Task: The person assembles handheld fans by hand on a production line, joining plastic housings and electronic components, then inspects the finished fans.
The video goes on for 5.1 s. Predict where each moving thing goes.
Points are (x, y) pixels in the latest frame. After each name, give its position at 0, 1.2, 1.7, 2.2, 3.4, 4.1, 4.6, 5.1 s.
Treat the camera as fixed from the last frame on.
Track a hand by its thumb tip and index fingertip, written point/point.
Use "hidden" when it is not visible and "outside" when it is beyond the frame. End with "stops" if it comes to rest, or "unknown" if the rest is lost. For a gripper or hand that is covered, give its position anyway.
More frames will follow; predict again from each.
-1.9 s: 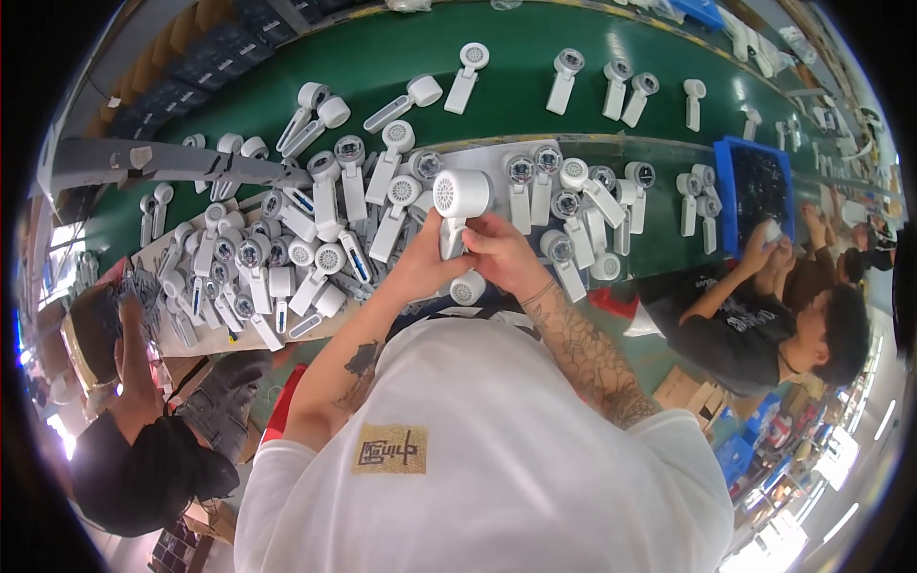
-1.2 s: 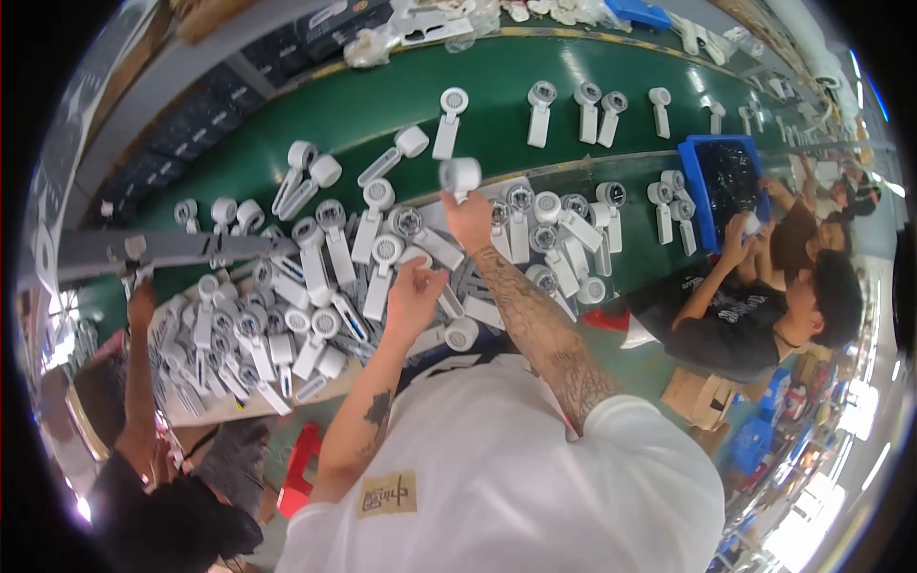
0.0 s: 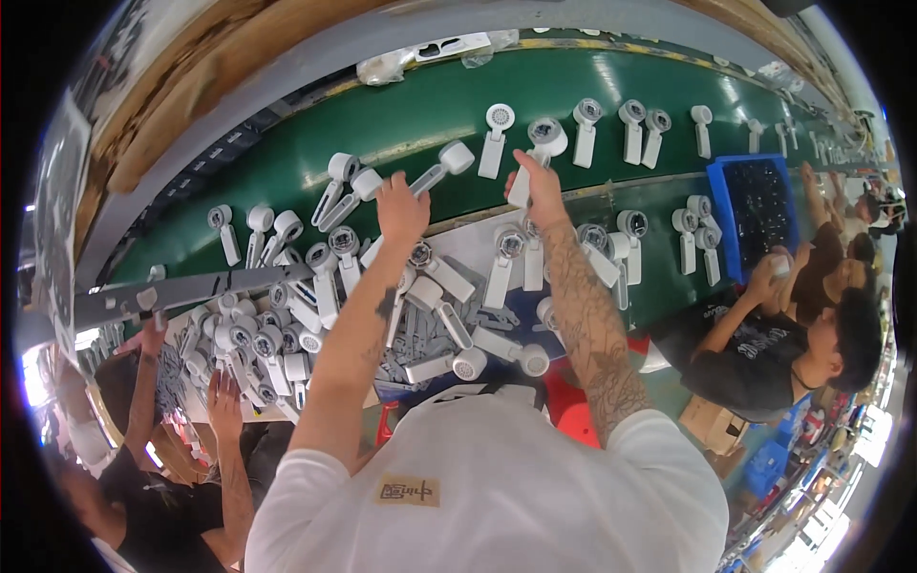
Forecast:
white handheld fan: (536, 158) (643, 139) stops
white handheld fan: (441, 168) (356, 278) (383, 269) (371, 286) (441, 259) (385, 272) (417, 258) (433, 257)
gray plastic cover strip: hidden hidden hidden hidden hidden hidden (461, 266) (443, 279)
left hand: (431, 195)/(412, 181) (386, 298)/(372, 294) (380, 271)/(390, 263) (366, 283)/(374, 278) (454, 270)/(446, 256) (400, 281)/(394, 266) (424, 259)/(427, 255) (455, 292)/(434, 251)
right hand: (521, 154)/(519, 169) (474, 265)/(476, 258) (481, 266)/(470, 260) (477, 216)/(480, 211) (479, 280)/(479, 273) (449, 272)/(447, 267) (482, 268)/(475, 265) (450, 280)/(457, 276)

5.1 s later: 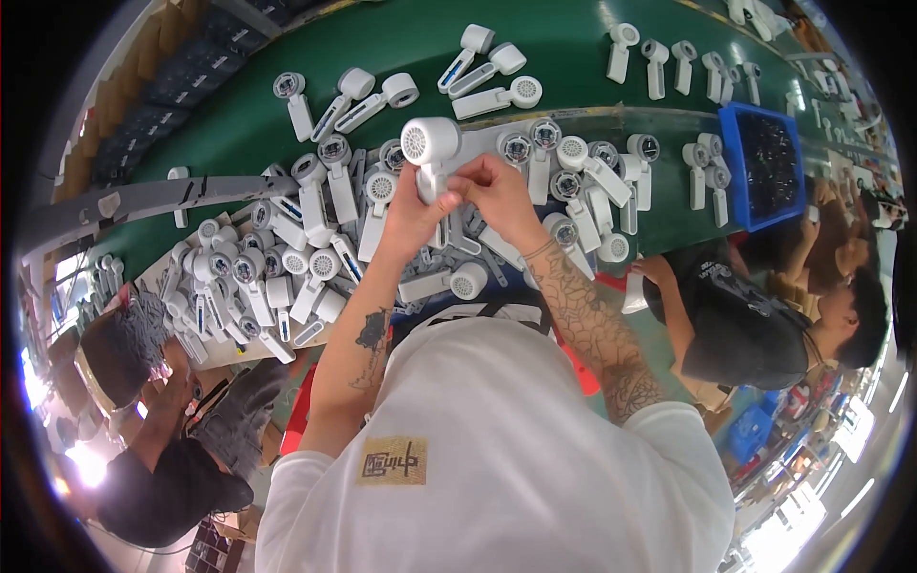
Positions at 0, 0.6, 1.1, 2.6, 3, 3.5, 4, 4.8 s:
white handheld fan: (431, 159) (449, 176) (469, 208) (502, 122) (481, 49) (499, 24) hidden hidden
white handheld fan: (497, 97) (497, 97) (497, 97) (497, 97) (497, 97) (610, 76) (642, 60) (693, 101)
white handheld fan: (464, 57) (464, 57) (464, 57) (464, 57) (464, 57) (567, 34) (552, 42) (574, 38)
gray plastic cover strip: (443, 183) (458, 202) (472, 237) hidden hidden hidden hidden hidden
left hand: (457, 192)/(432, 154) (491, 223)/(458, 173) (491, 240)/(489, 221) (484, 172)/(482, 190) (447, 132)/(432, 129) (545, 61)/(531, 50) (442, 0)/outside (561, 53)/(544, 26)
right hand: (450, 184)/(458, 180) (465, 198)/(466, 187) (479, 214)/(455, 190) (505, 112)/(489, 133) (476, 39)/(472, 62) (570, 88)/(597, 101) (565, 66)/(610, 83) (661, 123)/(648, 106)

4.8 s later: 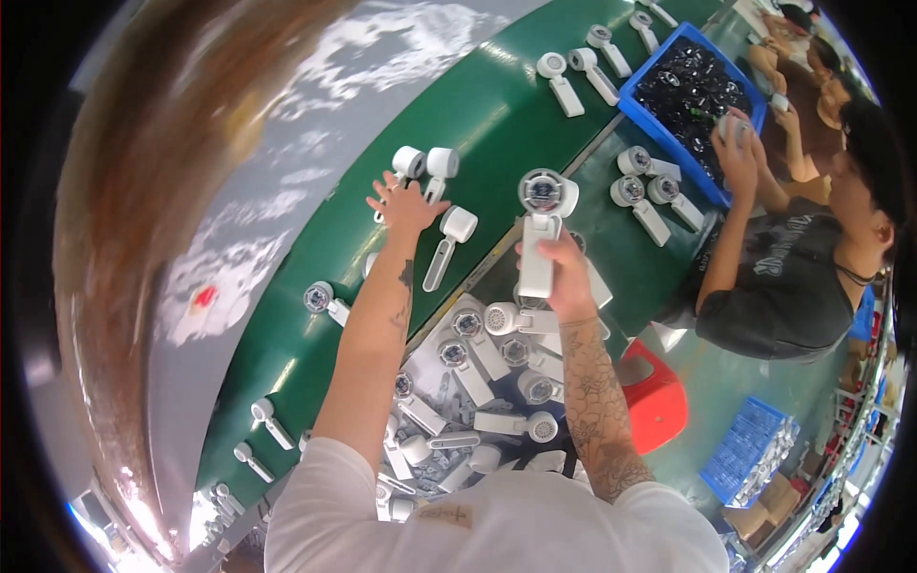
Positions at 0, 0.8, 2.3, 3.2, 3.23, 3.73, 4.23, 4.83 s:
white handheld fan: (540, 232) (473, 380) hidden hidden hidden hidden hidden hidden
white handheld fan: (437, 176) (402, 438) hidden hidden hidden hidden hidden hidden
white handheld fan: (357, 311) (357, 311) (336, 370) (374, 416) (374, 414) (396, 293) (429, 273) (410, 279)
white handheld fan: hidden (384, 280) (378, 235) (463, 341) (467, 340) (416, 215) (497, 300) hidden
white handheld fan: hidden (352, 410) (352, 410) (352, 410) (352, 410) (352, 410) (352, 410) (419, 313)
left hand: (439, 200)/(407, 185) (431, 460)/(415, 456) (341, 406)/(323, 399) (384, 444)/(363, 437) (383, 442)/(362, 435) (396, 339)/(377, 332) (418, 318)/(399, 305) (426, 311)/(411, 295)
right hand: (547, 243)/(531, 218) (487, 414)/(486, 364) (375, 276)/(385, 229) (466, 385)/(477, 333) (468, 386)/(481, 334) (413, 253)/(426, 225) (502, 325)/(509, 312) (462, 245)/(466, 219)

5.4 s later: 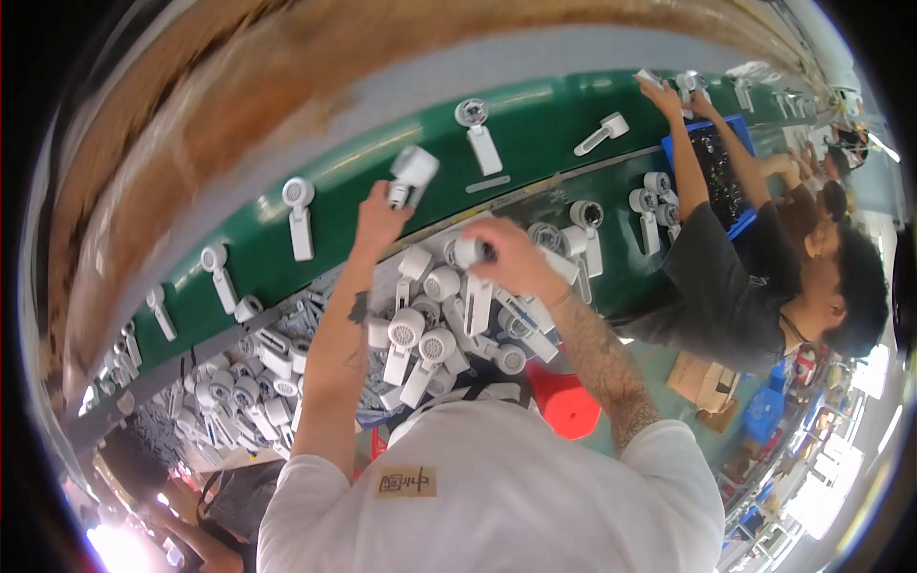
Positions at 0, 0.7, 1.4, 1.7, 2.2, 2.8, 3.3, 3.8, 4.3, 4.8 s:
white handheld fan: (408, 178) (334, 364) (287, 384) (317, 359) (337, 333) (364, 330) (298, 391) (313, 411) (300, 397) (289, 403)
gray plastic cover strip: hidden hidden (338, 346) (345, 362) (385, 359) (395, 375) (363, 361) hidden hidden hidden
left hand: (408, 210)/(392, 191) (362, 384)/(347, 376) (324, 389)/(312, 381) (353, 380)/(340, 362) (345, 350)/(353, 344) (373, 372)/(368, 328) (335, 417)/(311, 388) (334, 439)/(319, 406) (324, 438)/(307, 392) (311, 428)/(301, 403)
right hand: (482, 262)/(473, 232) (346, 269)/(343, 256) (342, 350)/(341, 333) (327, 341)/(319, 333) (388, 342)/(379, 333) (403, 368)/(398, 346) (369, 365)/(363, 353) (340, 272)/(339, 268) (354, 270)/(353, 263) (320, 277)/(316, 265)

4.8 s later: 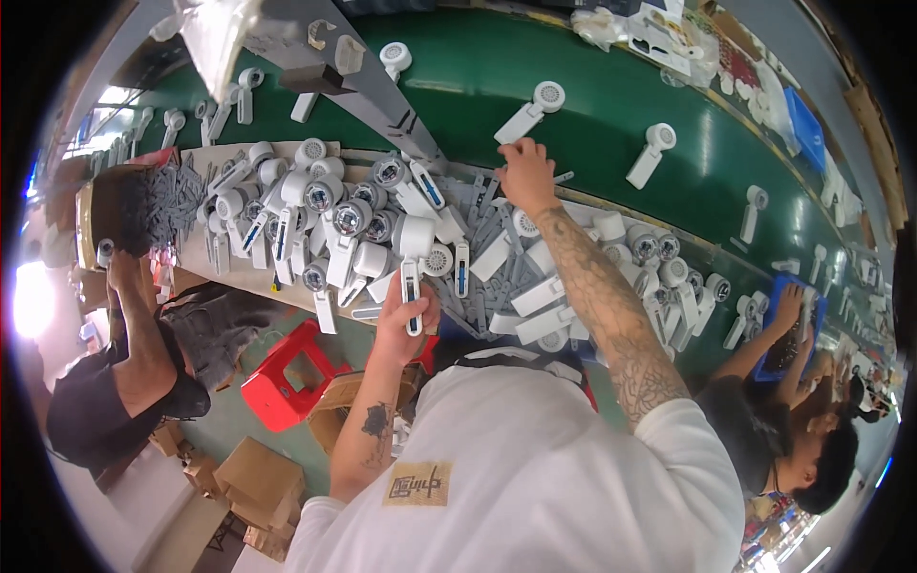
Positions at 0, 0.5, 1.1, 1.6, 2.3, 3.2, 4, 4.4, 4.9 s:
white handheld fan: (413, 265) (404, 270) (407, 283) (420, 276) (387, 293) (423, 286) (478, 286) (514, 303) (586, 253)
gray plastic cover strip: hidden hidden hidden hidden hidden (491, 283) (483, 316) (501, 332) hidden
left hand: (424, 307)/(422, 273) (418, 310)/(410, 272) (421, 336)/(414, 291) (432, 328)/(424, 279) (417, 346)/(398, 298) (406, 301)/(420, 278) (506, 344)/(466, 282) (518, 350)/(513, 300) (554, 289)/(541, 289)
right hand: (502, 174)/(507, 162) (552, 197)/(550, 194) (625, 162)/(645, 162) (606, 147)/(643, 145) (549, 164)/(555, 155) (503, 286)/(499, 280) (488, 308)/(493, 291) (512, 320)/(493, 290) (583, 227)/(572, 234)

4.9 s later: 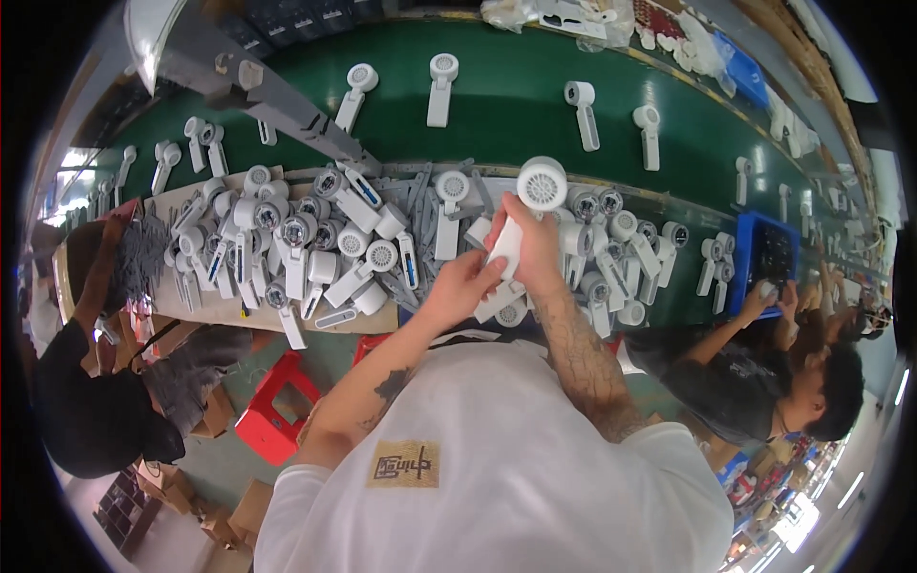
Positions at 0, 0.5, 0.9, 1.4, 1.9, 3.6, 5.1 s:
white handheld fan: (521, 219) (487, 146) (504, 151) (363, 216) (372, 222) (410, 244) (392, 260)
left hand: (496, 260)/(487, 265) (431, 151)/(428, 149) (452, 148)/(465, 167) (375, 251)/(352, 221) (373, 250)/(369, 237) (423, 263)/(401, 244) (408, 286)/(381, 268)
right hand: (510, 194)/(503, 203) (478, 160)/(492, 163) (497, 133)/(478, 145) (447, 236)/(449, 232) (433, 247)/(429, 246) (430, 259)/(428, 256) (433, 275)/(438, 261)

